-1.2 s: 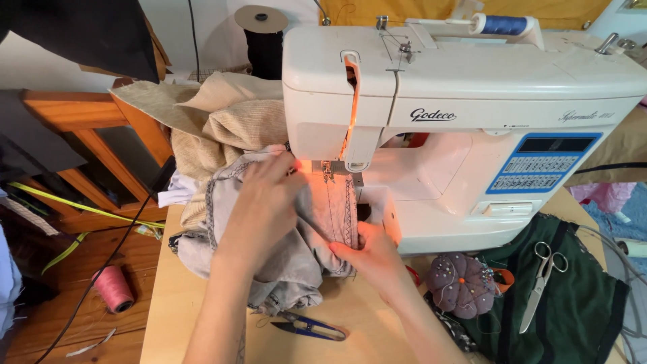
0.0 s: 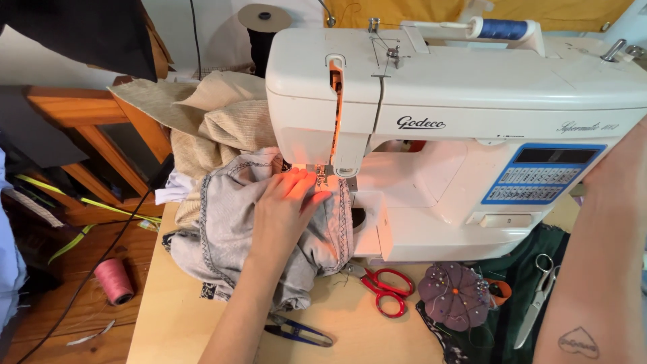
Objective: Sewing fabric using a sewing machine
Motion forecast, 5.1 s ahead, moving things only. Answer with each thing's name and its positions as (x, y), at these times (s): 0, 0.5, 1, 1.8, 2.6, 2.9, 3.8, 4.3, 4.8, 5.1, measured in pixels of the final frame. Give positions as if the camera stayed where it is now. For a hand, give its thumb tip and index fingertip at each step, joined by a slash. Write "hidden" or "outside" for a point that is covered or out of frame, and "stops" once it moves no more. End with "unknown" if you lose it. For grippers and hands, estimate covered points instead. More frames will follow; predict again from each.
left hand: (328, 194)/(314, 181) (327, 192)/(314, 177) (323, 197)/(312, 177) (319, 206)/(308, 179) (317, 205)/(309, 174) (316, 206)/(309, 175) (315, 202)/(310, 177) (303, 210)/(297, 171) (281, 177)/(303, 179) (275, 183)/(308, 181)
right hand: outside/(628, 58) (640, 107)/(618, 79) (606, 160)/(600, 143) (447, 247)/(493, 234) (449, 233)/(493, 223) (450, 233)/(493, 224) (410, 234)/(419, 230) (315, 221)/(340, 207) (323, 229)/(316, 223) (326, 235)/(323, 234)

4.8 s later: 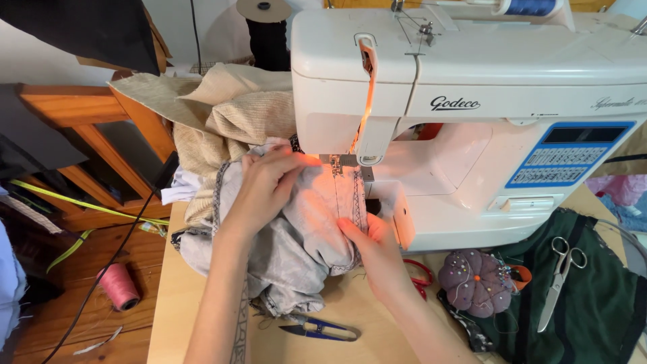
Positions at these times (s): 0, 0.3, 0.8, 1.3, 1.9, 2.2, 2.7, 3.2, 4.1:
left hand: (296, 170)/(319, 170) (289, 176)/(323, 173) (294, 176)/(319, 165) (291, 193)/(313, 166) (287, 175)/(308, 162) (286, 176)/(296, 169) (296, 178)/(292, 162) (281, 233)/(288, 223) (289, 213)/(304, 163)
right hand: (342, 222)/(332, 216) (344, 228)/(340, 227) (341, 228)/(333, 220) (338, 227)/(334, 219) (343, 217)/(337, 217) (343, 209)/(344, 212) (335, 211)/(346, 213) (342, 216)/(340, 209) (342, 217)/(340, 210)

